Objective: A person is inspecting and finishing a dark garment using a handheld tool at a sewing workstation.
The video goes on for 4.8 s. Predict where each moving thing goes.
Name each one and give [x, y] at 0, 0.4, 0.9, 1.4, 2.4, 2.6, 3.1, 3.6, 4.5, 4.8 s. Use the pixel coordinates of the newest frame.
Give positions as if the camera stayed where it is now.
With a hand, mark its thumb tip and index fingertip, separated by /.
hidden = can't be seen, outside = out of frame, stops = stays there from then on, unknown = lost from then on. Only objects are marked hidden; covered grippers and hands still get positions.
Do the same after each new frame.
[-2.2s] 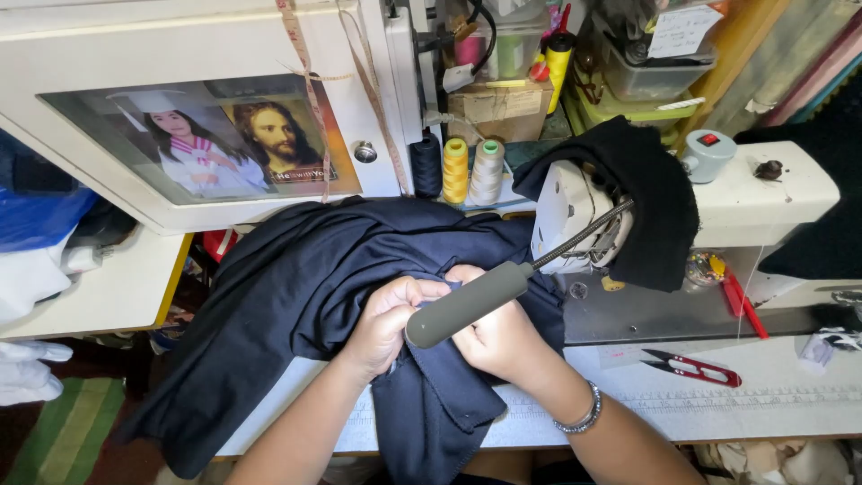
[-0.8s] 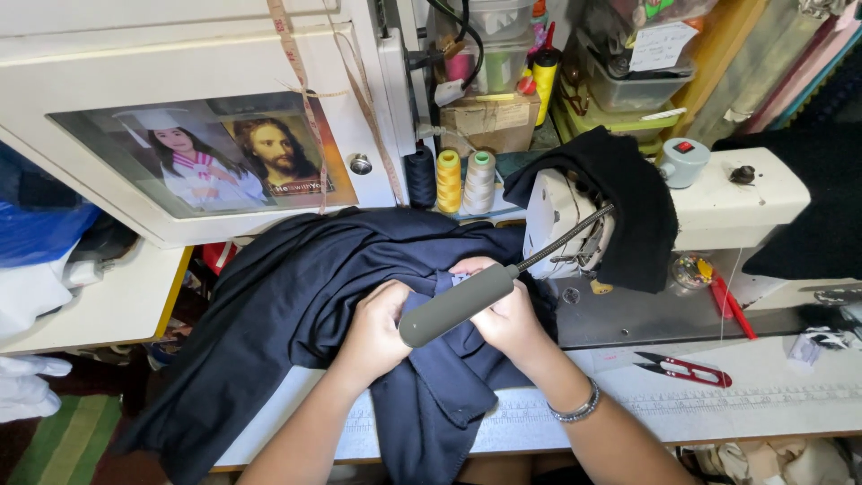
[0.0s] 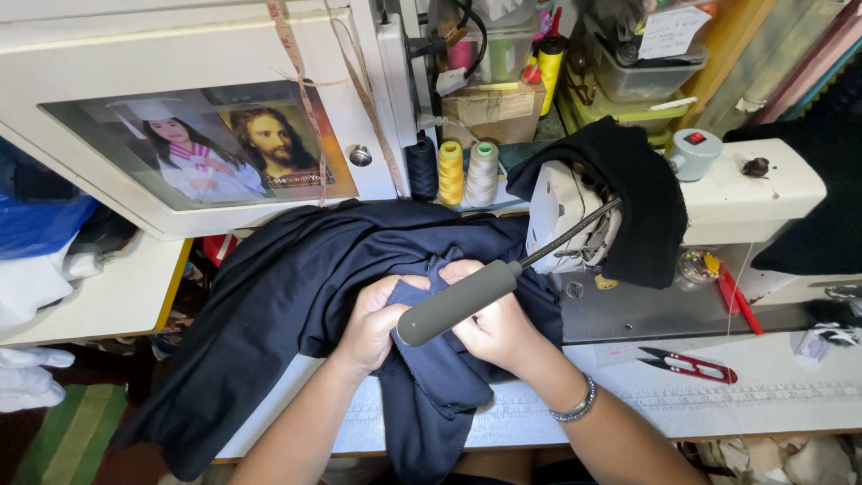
small razor blade: hidden hidden hidden hidden [459, 260] [458, 262] [441, 283] stops
left hand: [417, 313]/[430, 285] [414, 318]/[432, 288] [415, 319]/[435, 288] [411, 320]/[429, 300] [399, 289]/[412, 270] [432, 306]/[425, 285] [422, 298]/[417, 299] [420, 299]/[414, 297] [412, 305]/[408, 302] [411, 307]/[409, 303]
right hand: [446, 294]/[434, 286] [449, 302]/[442, 284] [449, 301]/[445, 271] [448, 300]/[449, 258] [458, 269]/[466, 268] [452, 270]/[463, 263] [453, 274]/[446, 279] [450, 291]/[447, 294] [448, 296]/[439, 268] [445, 303]/[437, 273]

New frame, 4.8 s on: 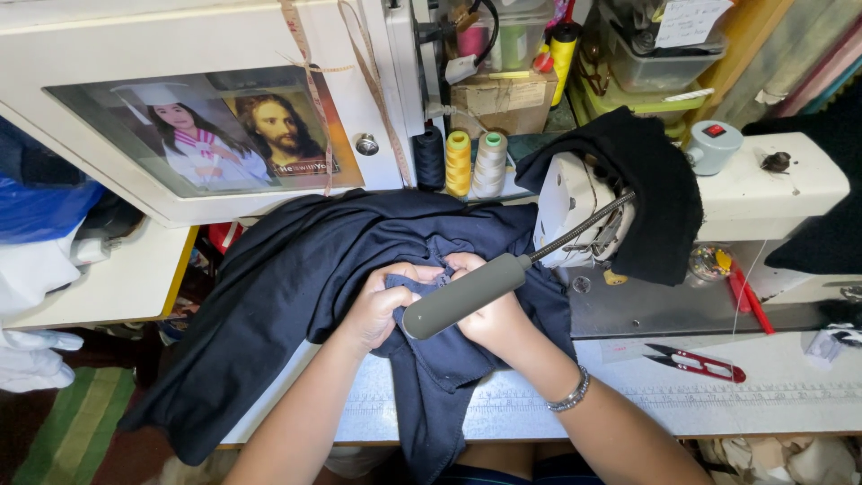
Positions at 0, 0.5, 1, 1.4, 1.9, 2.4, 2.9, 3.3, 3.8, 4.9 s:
left hand: [420, 299]/[418, 295] [413, 286]/[413, 285] [402, 296]/[416, 271] [422, 308]/[416, 299] [422, 308]/[403, 298] [421, 310]/[402, 299] [412, 312]/[401, 301] [412, 316]/[403, 303] [402, 314]/[397, 281] [412, 310]/[406, 303]
right hand: [455, 295]/[446, 265] [456, 291]/[448, 253] [461, 290]/[458, 274] [441, 301]/[442, 307] [445, 297]/[441, 291] [443, 303]/[432, 271] [443, 302]/[437, 267] [437, 307]/[434, 268] [481, 261]/[485, 235] [445, 294]/[441, 300]

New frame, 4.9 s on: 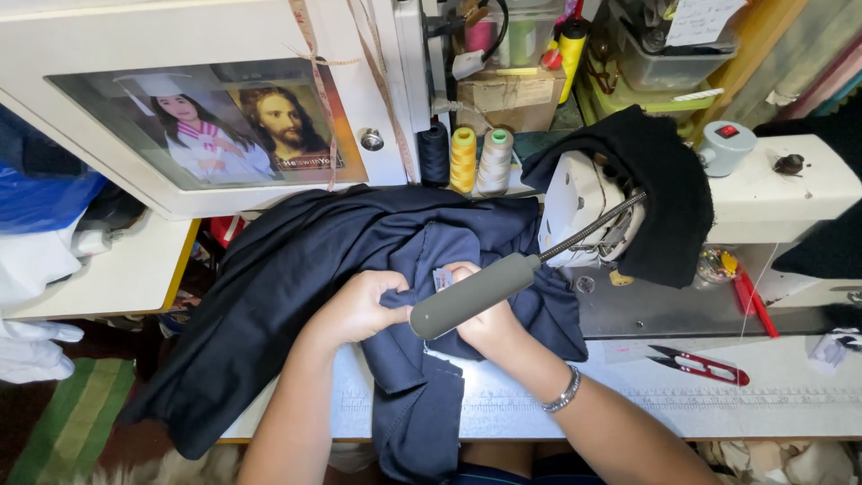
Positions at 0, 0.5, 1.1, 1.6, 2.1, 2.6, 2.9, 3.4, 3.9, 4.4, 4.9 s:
dark navy garment: [335, 272] [336, 274] [338, 274] [338, 274] [336, 273] [337, 273] [330, 266] [365, 281] [328, 269] [335, 274] [337, 276]
small razor blade: [443, 279] [435, 283] [432, 284] [432, 284] [440, 278] [448, 271] [453, 267] [479, 239] [457, 277] [439, 279] [438, 285]
left hand: [415, 307]/[409, 301] [421, 309]/[406, 305] [429, 308]/[412, 303] [428, 307]/[412, 301] [413, 308]/[409, 294] [410, 314]/[409, 300] [400, 300]/[394, 286] [362, 264]/[359, 234] [425, 307]/[416, 282] [409, 299]/[416, 273] [417, 299]/[429, 279]
right hand: [449, 293]/[445, 299] [446, 296]/[442, 296] [444, 302]/[433, 274] [441, 303]/[434, 274] [439, 301]/[437, 270] [434, 302]/[436, 270] [457, 282]/[456, 266] [480, 247]/[496, 212] [463, 272]/[468, 276] [441, 283]/[439, 281] [442, 291]/[444, 291]

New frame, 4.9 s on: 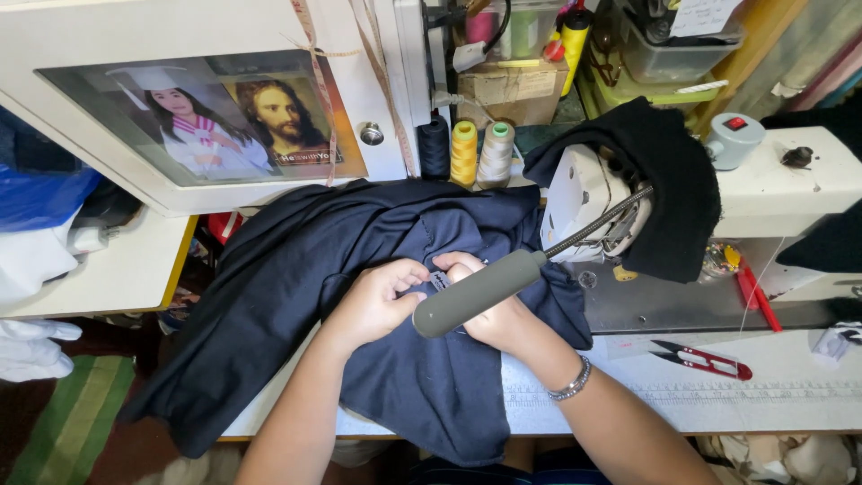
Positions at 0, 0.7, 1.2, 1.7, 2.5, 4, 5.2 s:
left hand: [419, 296]/[431, 276] [429, 310]/[442, 279] [431, 313]/[440, 277] [422, 313]/[418, 278] [425, 315]/[438, 290] [406, 326]/[437, 281] [404, 293]/[416, 270]
right hand: [445, 288]/[446, 288] [440, 303]/[443, 302] [443, 306]/[442, 297] [455, 293]/[445, 287] [438, 309]/[438, 303] [441, 315]/[432, 287] [456, 265]/[444, 250]

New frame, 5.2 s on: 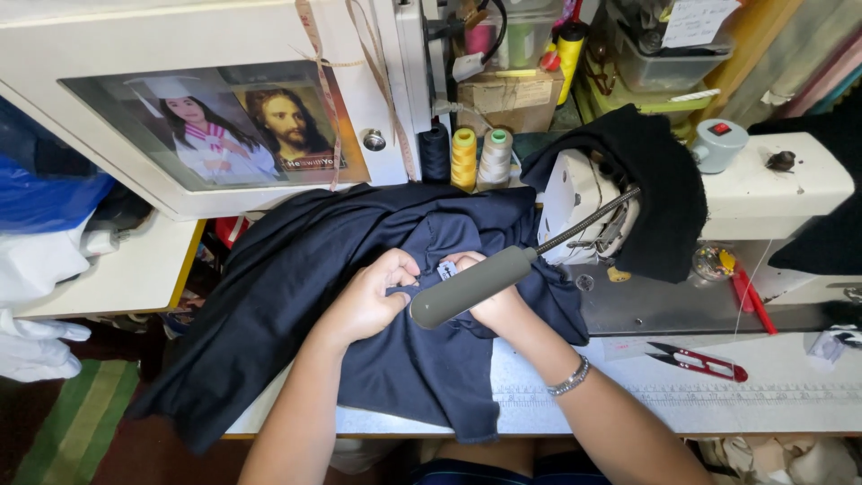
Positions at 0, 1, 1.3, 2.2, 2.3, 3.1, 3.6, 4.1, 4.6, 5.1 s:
small razor blade: [447, 271] [441, 281] [443, 280] [446, 278] [445, 279] [452, 270] [460, 263] [465, 260] [456, 276] [470, 266]
left hand: [406, 297]/[418, 274] [408, 299]/[426, 277] [420, 294]/[428, 281] [431, 301]/[444, 293] [431, 302]/[444, 293] [425, 284]/[429, 280] [426, 302]/[415, 291] [435, 293]/[417, 289] [433, 308]/[422, 300] [431, 310]/[417, 302]
right hand: [458, 271]/[446, 255] [460, 280]/[453, 273] [464, 282]/[458, 278] [470, 291]/[468, 293] [470, 290]/[468, 294] [464, 275]/[466, 285] [466, 265]/[468, 275] [484, 247]/[465, 266] [498, 276]/[490, 289] [517, 284]/[515, 293]

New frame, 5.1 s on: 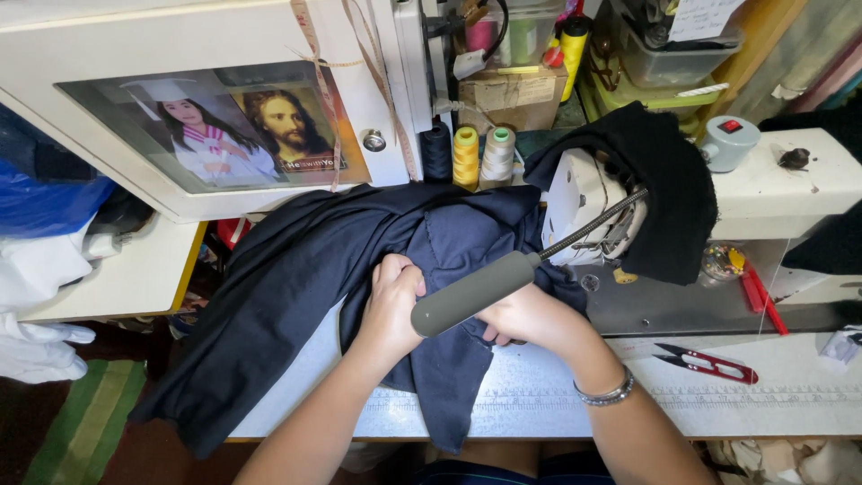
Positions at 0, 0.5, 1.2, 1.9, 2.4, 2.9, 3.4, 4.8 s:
small razor blade: [471, 264] [486, 253] [466, 262] [446, 283] [450, 281] [446, 284] [443, 284] [485, 252]
left hand: [431, 309]/[418, 301] [438, 310]/[421, 297] [434, 288]/[419, 285] [423, 289]/[429, 278] [424, 294]/[437, 288] [428, 292]/[436, 286] [427, 292]/[438, 288] [395, 312]/[407, 296]
right hand: [518, 282]/[516, 291] [492, 266]/[492, 272] [473, 250]/[467, 249] [460, 290]/[461, 296] [461, 290]/[459, 301] [454, 293]/[449, 308] [455, 286]/[446, 304] [477, 270]/[473, 284]

